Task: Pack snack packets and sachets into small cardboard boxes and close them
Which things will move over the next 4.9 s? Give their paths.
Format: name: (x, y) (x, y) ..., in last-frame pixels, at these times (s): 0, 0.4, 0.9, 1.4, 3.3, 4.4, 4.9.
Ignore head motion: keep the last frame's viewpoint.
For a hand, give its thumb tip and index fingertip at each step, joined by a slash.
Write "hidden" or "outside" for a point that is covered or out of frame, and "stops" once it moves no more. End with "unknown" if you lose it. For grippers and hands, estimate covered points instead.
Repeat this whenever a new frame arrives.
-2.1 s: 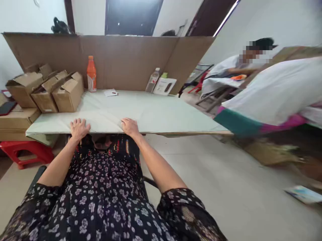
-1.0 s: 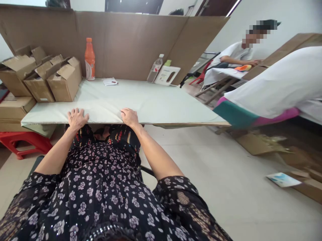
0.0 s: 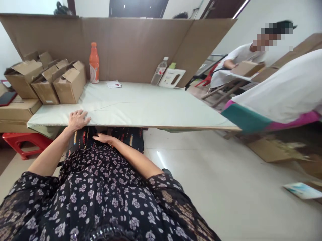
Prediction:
small cardboard box: (70, 84) (70, 84) (70, 84) (70, 84) (101, 82) hidden (104, 101)
white printed sachets: hidden hidden hidden hidden (100, 72) (98, 98) (96, 88)
left hand: (89, 119)/(87, 113) (90, 117)/(88, 112) (91, 119)/(88, 113) (90, 112)/(88, 109) (82, 92)/(87, 90) unknown
right hand: (89, 137)/(92, 134) (90, 139)/(93, 135) (91, 139)/(94, 136) (86, 157)/(86, 153) (116, 76)/(110, 80) (100, 101)/(98, 99) (103, 85)/(104, 89)

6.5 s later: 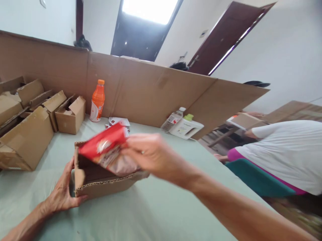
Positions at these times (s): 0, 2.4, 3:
small cardboard box: (103, 174) (220, 153) (220, 153)
small cardboard box: (70, 115) (79, 115) (134, 200)
red and white snack packet: (110, 151) (127, 132) (127, 132)
left hand: (85, 194)/(73, 157) (73, 110)/(76, 120) (85, 227)/(101, 228)
right hand: (120, 150)/(125, 162) (182, 188)/(180, 182) (174, 201)/(159, 202)

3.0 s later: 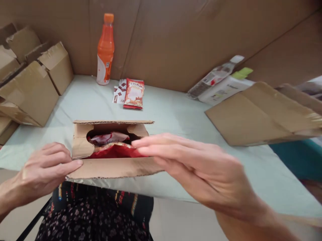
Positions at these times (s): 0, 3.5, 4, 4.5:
small cardboard box: (112, 151) (291, 173) stops
small cardboard box: (28, 96) (26, 100) (102, 138) (119, 162)
silver-white sachets: hidden hidden (100, 136) (112, 145)
left hand: (71, 166)/(84, 168) (17, 95)/(16, 97) (72, 154)/(82, 158) (87, 165)/(87, 121)

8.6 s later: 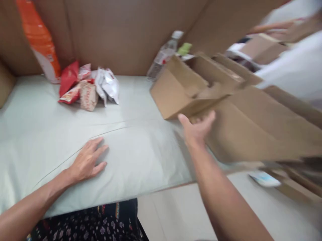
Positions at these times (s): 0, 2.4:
small cardboard box: (182, 88) (152, 97)
right hand: (180, 113)/(208, 109) (54, 160)/(46, 152)

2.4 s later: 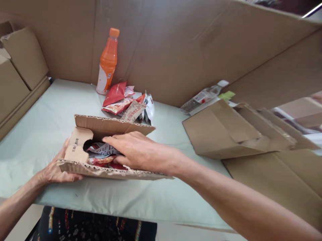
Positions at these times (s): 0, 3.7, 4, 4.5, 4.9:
small cardboard box: (10, 87) outside (48, 119) (157, 185) (130, 163)
white Super Meal sachet: (102, 149) (134, 78) stops
purple tissue pack: hidden hidden hidden (158, 168) (145, 159)
right hand: (114, 156)/(104, 147) (145, 190)/(141, 181) (147, 189)/(143, 180) (200, 203)/(188, 197) (150, 166)/(136, 145)

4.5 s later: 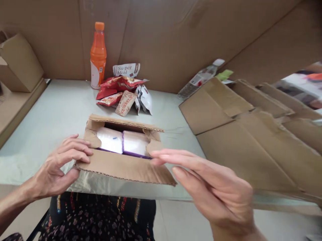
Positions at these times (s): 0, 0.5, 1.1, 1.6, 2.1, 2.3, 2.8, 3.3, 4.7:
small cardboard box: (123, 151) (117, 147) (119, 147) (107, 136) (102, 134) (101, 134) (104, 139) (114, 155) (175, 125)
purple tissue pack: (136, 144) (131, 142) (191, 98) (93, 91) (85, 91) stops
purple tissue pack: (110, 141) (110, 141) (110, 141) (110, 141) (110, 141) (110, 141) (96, 135) (89, 85) (86, 97)
left hand: (79, 165)/(89, 166) (90, 153)/(90, 117) (88, 159)/(91, 122) (75, 150)/(80, 115) (72, 144)/(76, 115) (72, 148)/(79, 115) (80, 153)/(81, 116) (83, 165)/(88, 126) (92, 147)/(94, 126)
right hand: (169, 168)/(155, 161) (137, 148)/(124, 131) (193, 102)/(197, 68) (91, 89)/(94, 78) (89, 72)/(92, 70) (100, 93)/(98, 97) (100, 140)/(90, 121) (97, 85)/(97, 75) (186, 141)/(214, 125)

